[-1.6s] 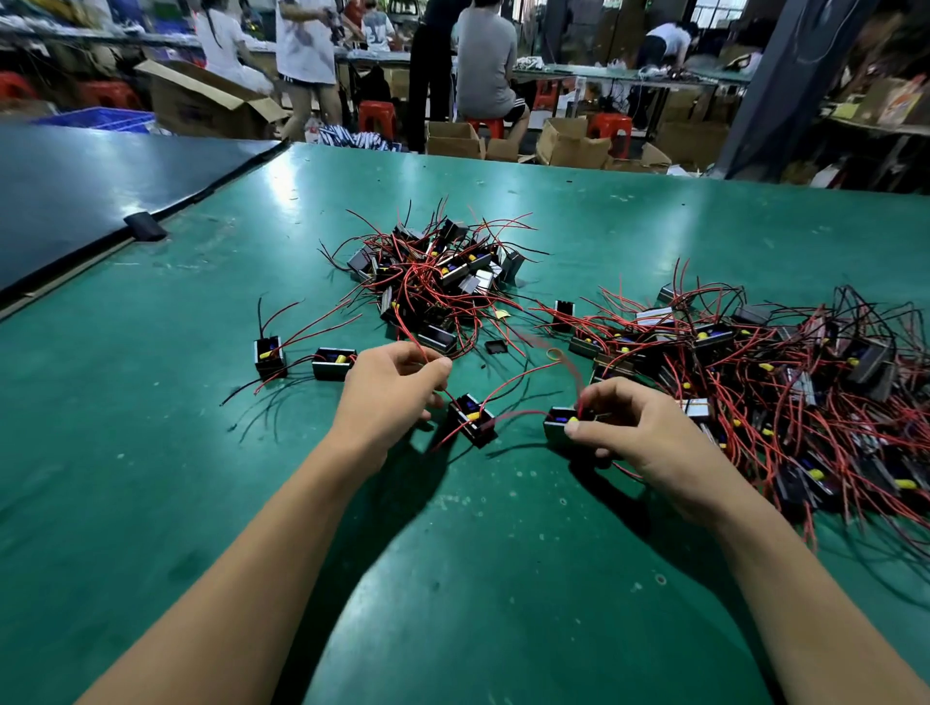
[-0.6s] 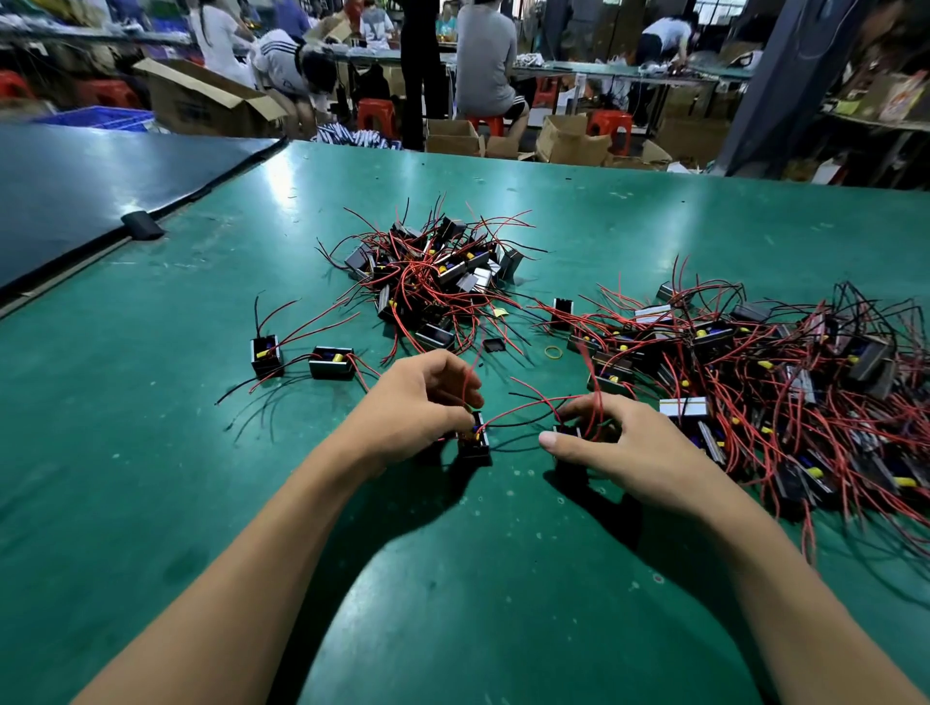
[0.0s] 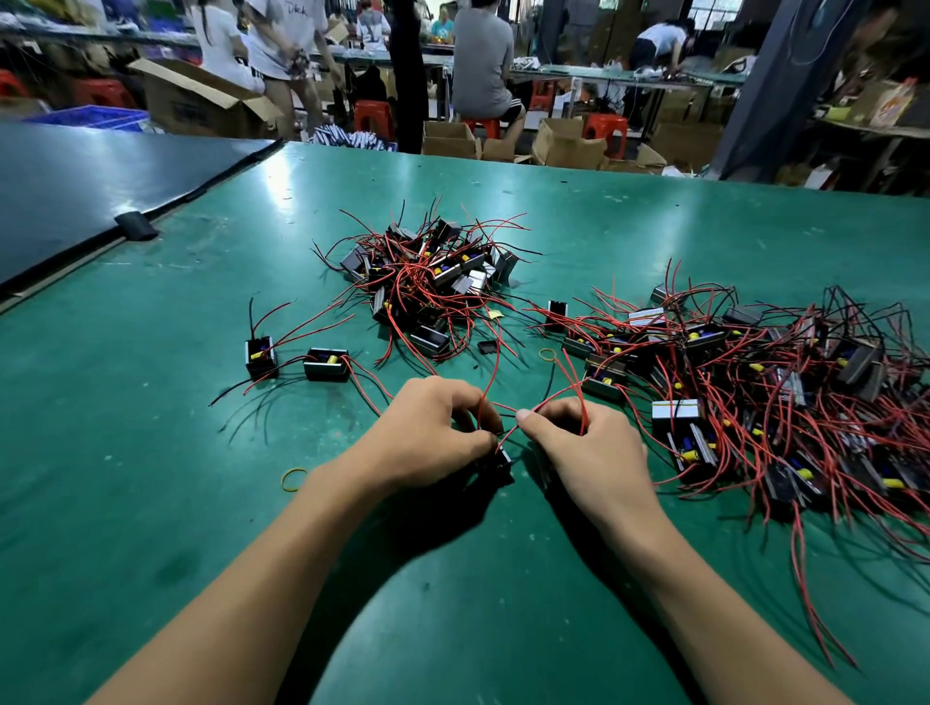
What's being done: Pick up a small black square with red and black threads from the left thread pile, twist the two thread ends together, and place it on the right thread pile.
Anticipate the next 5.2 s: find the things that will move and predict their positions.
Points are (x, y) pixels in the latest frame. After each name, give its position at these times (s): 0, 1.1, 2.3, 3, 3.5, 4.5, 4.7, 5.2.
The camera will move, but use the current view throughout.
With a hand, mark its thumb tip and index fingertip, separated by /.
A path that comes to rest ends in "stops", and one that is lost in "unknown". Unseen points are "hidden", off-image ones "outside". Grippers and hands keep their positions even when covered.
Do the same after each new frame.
small black module with red and black wires: (496, 459) (477, 444) (458, 420) (465, 418) (465, 419) (462, 453) (459, 457) (452, 462)
small black module with red and black wires: hidden hidden (547, 468) (522, 451) (524, 454) (574, 507) (575, 497) (574, 483)
left hand: (486, 434)/(499, 432) (482, 414)/(476, 412) (513, 446)/(497, 389) (526, 430)/(491, 390) (526, 429)/(491, 386) (489, 399)/(497, 391) (504, 396)/(503, 407) (497, 390)/(506, 386)
right hand: (517, 404)/(525, 417) (500, 430)/(503, 426) (542, 461)/(532, 451) (541, 433)/(530, 447) (532, 488)/(514, 413) (530, 474)/(548, 477) (532, 453)/(542, 466) (551, 411)/(556, 415)

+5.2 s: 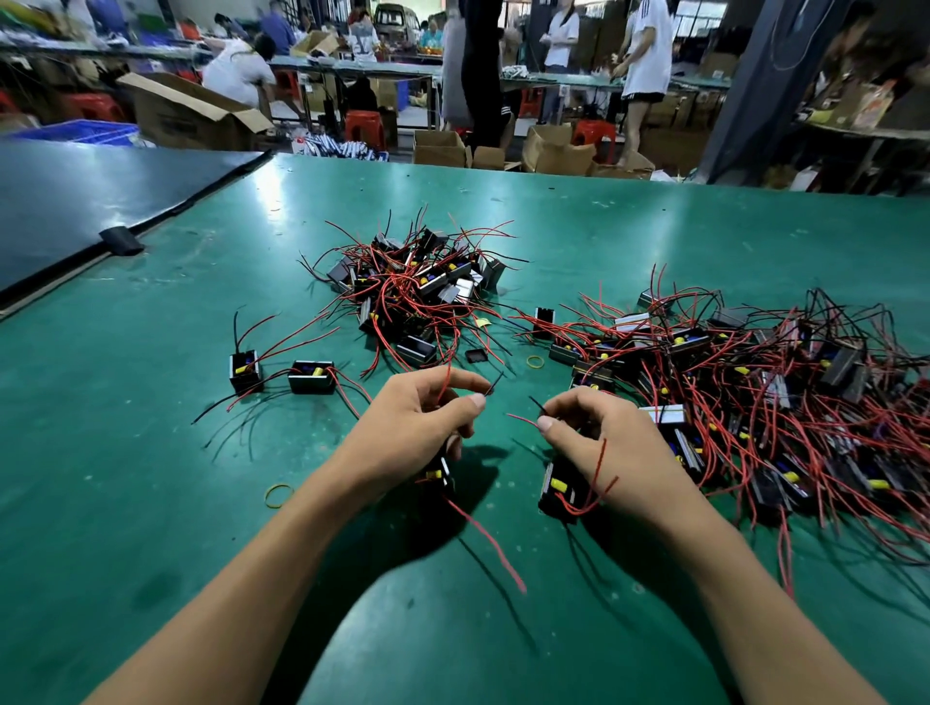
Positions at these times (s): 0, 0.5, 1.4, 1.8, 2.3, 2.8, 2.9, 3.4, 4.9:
small black module with red and black wires: (561, 491) (529, 485) (506, 486) (494, 489) (480, 493) stops
left hand: (481, 400)/(491, 395) (483, 400)/(509, 384) (509, 395)/(509, 397) (507, 406)/(507, 408) (512, 413)/(512, 411) (508, 416)/(508, 418) (512, 419)/(512, 419) (509, 418)/(507, 418) (493, 404)/(499, 401)
right hand: (537, 419)/(542, 423) (519, 406)/(523, 413) (510, 412)/(512, 425) (513, 410)/(508, 399) (514, 402)/(522, 434) (519, 412)/(524, 428) (516, 410)/(528, 445) (515, 419)/(519, 421) (507, 417)/(499, 421)

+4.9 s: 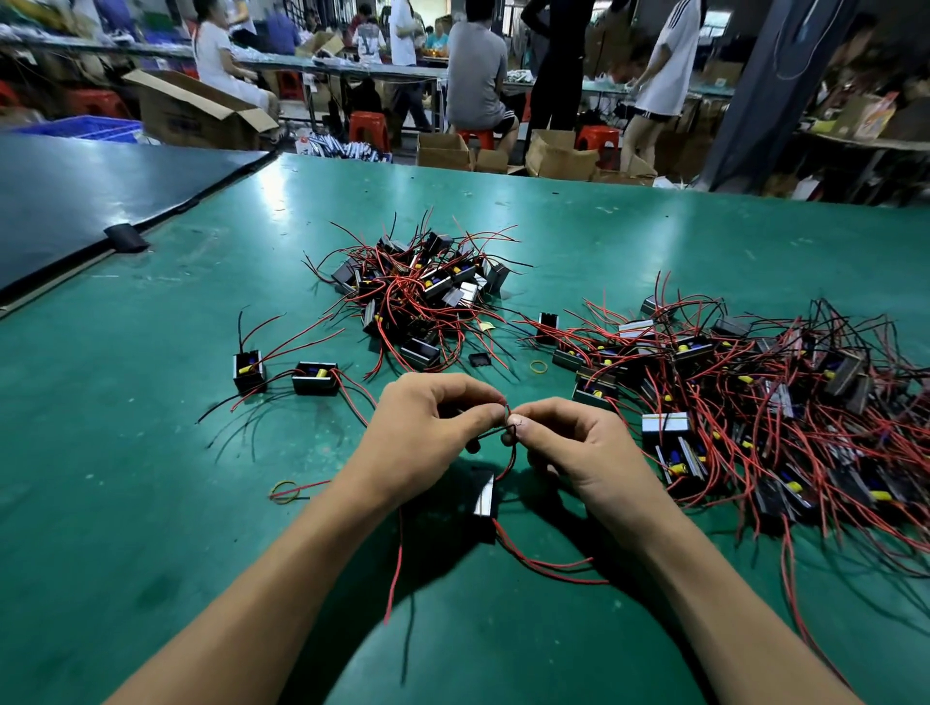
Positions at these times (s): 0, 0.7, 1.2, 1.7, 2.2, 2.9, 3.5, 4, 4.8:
small black module with red and black wires: (487, 501) (475, 491) (470, 492) (472, 492) (472, 493) (473, 491) (473, 491) (473, 491) (615, 411)
left hand: (498, 410)/(504, 407) (506, 406)/(508, 412) (509, 419)/(511, 429) (509, 430)/(510, 439) (507, 421)/(509, 433) (507, 422)/(509, 434) (507, 428)/(514, 436) (515, 428)/(518, 433) (510, 442)/(509, 411)
right hand: (512, 424)/(504, 427) (517, 419)/(514, 397) (517, 428)/(504, 407) (515, 421)/(517, 449) (516, 435)/(513, 418) (525, 429)/(522, 414) (522, 432)/(515, 415) (520, 427)/(518, 428) (663, 348)/(658, 351)

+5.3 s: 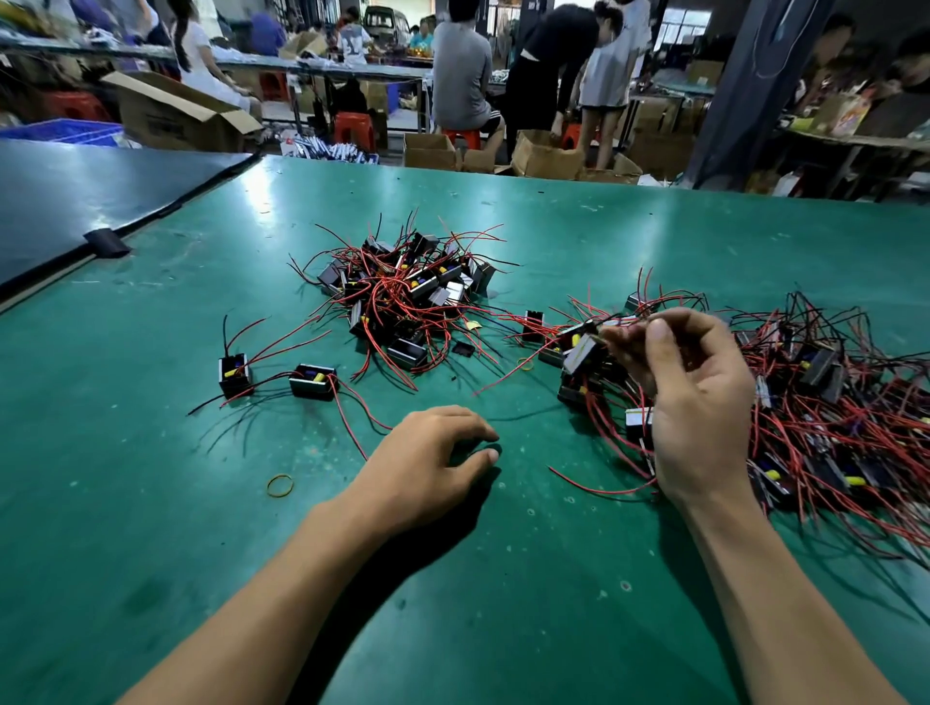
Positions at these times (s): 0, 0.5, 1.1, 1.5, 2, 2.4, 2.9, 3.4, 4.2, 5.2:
small black module with red and black wires: (577, 340) (614, 332) (566, 359) stops
small black module with red and black wires: (583, 358) (632, 346) (571, 379) stops
small black module with red and black wires: (312, 382) (312, 382) (299, 369) (427, 447) (470, 452) (520, 438) (530, 450) hidden hidden hidden
small black module with red and black wires: (234, 376) (234, 376) (234, 376) (234, 376) (275, 359) (325, 396) (396, 448) (401, 463) (417, 460) (431, 464)
left hand: (495, 451)/(497, 441) (494, 448)/(496, 445) (343, 398)/(340, 360) (408, 370)/(424, 346) (318, 390)/(307, 363) (367, 399)/(379, 382) (379, 420)/(405, 409) (442, 430)/(442, 430) (443, 415)/(456, 407) (480, 419)/(476, 425)
right hand: (657, 322)/(659, 318) (722, 354)/(749, 336) (485, 432)/(474, 400) (450, 425)/(455, 392) (459, 450)/(470, 408) (501, 440)/(512, 404) (485, 458)/(507, 450) (517, 430)/(523, 440) (501, 446)/(495, 438) (510, 419)/(507, 430)

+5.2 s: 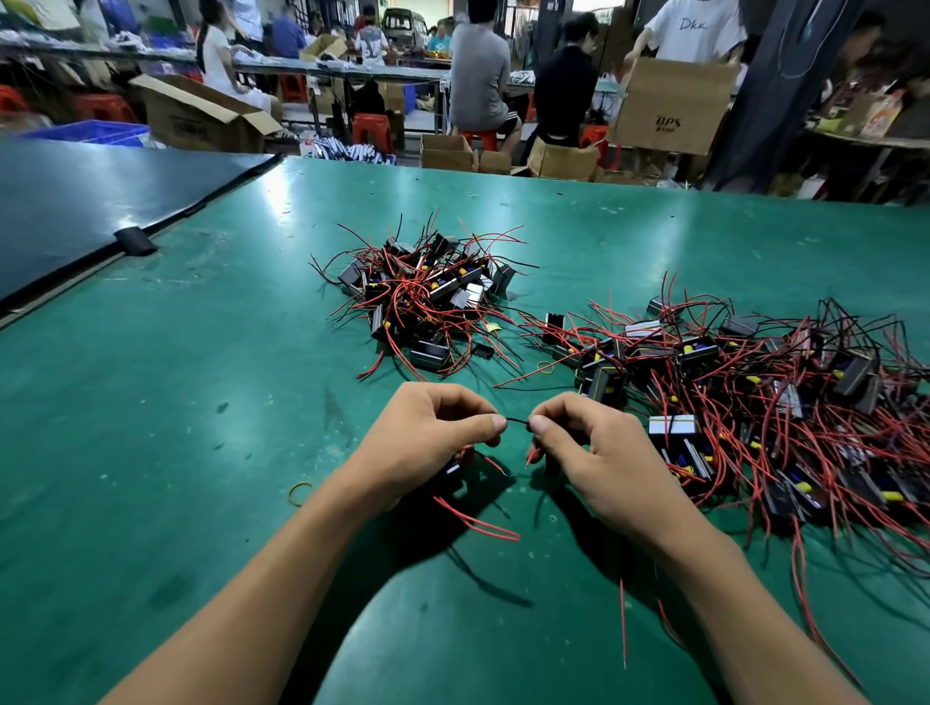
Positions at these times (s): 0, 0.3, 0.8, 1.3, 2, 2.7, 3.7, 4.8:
small black module with red and black wires: (453, 465) (459, 468) (459, 466) (469, 474) hidden hidden (471, 477) hidden
left hand: (503, 421)/(498, 427) (505, 428)/(504, 426) (493, 414)/(501, 410) (509, 417)/(513, 414) (515, 418)/(517, 419) (522, 420)/(523, 422) (518, 419)/(516, 427) (510, 407)/(509, 411)
right hand: (533, 422)/(530, 433) (521, 430)/(518, 430) (525, 424)/(526, 434) (524, 424)/(523, 434) (521, 416)/(517, 417) (533, 413)/(531, 431) (531, 421)/(529, 415) (505, 443)/(510, 434)

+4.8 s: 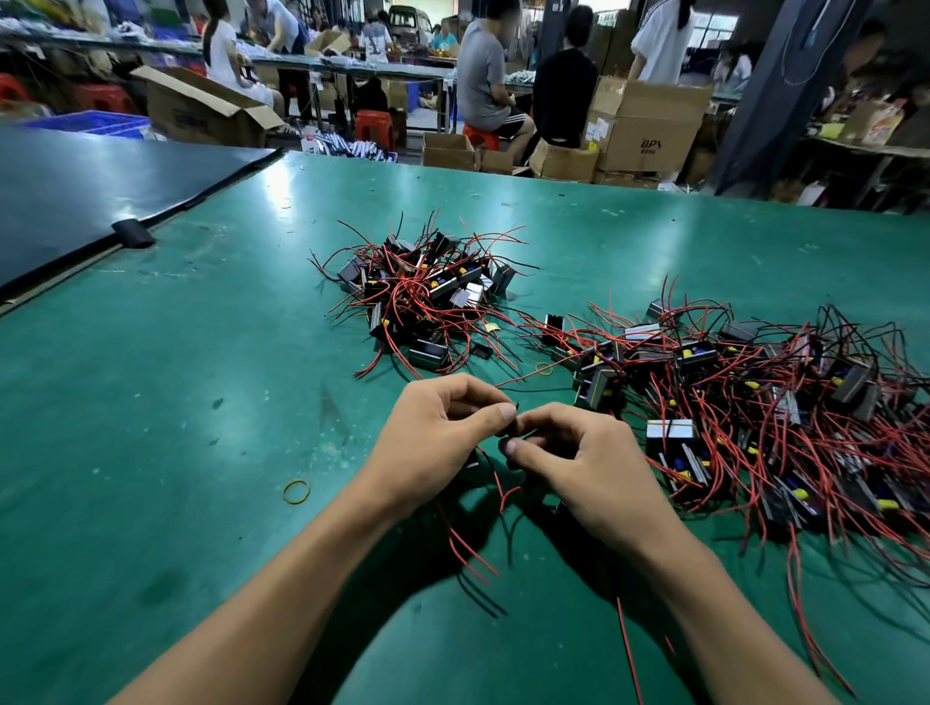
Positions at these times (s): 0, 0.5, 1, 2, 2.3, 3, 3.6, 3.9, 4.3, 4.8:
left hand: (509, 409)/(507, 413) (503, 405)/(508, 406) (509, 411)/(515, 407) (517, 429)/(525, 431) (517, 436)/(527, 432) (507, 421)/(514, 422) (519, 430)/(527, 425) (514, 421)/(521, 427) (517, 424)/(524, 426) (511, 426)/(518, 432)
right hand: (504, 445)/(509, 436) (513, 434)/(511, 440) (516, 436)/(513, 447) (527, 413)/(530, 439) (529, 418)/(532, 452) (521, 433)/(519, 428) (526, 416)/(531, 449) (526, 428)/(526, 408) (528, 420)/(527, 441) (525, 435)/(525, 423)

